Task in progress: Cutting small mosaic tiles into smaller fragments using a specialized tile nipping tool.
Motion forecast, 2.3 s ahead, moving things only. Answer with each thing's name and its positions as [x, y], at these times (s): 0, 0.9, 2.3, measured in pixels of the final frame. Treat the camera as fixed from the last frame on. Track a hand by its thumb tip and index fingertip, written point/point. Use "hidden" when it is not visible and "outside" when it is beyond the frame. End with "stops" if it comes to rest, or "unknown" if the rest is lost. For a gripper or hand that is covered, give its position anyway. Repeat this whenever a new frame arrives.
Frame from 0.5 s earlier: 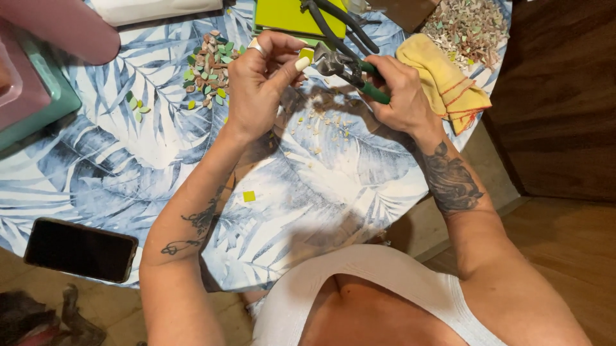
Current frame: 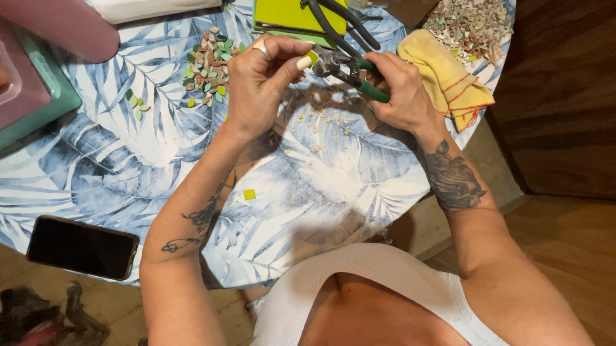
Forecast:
green-handled tile nippers: [350, 72] [350, 79] [345, 86]
small lime green tile piece: [312, 58] [311, 66] [308, 76]
left hand: [305, 59]/[307, 49] [304, 70]/[304, 75] [301, 76]/[297, 85]
right hand: [366, 89]/[362, 61] [371, 88]/[365, 80] [370, 97]/[360, 84]

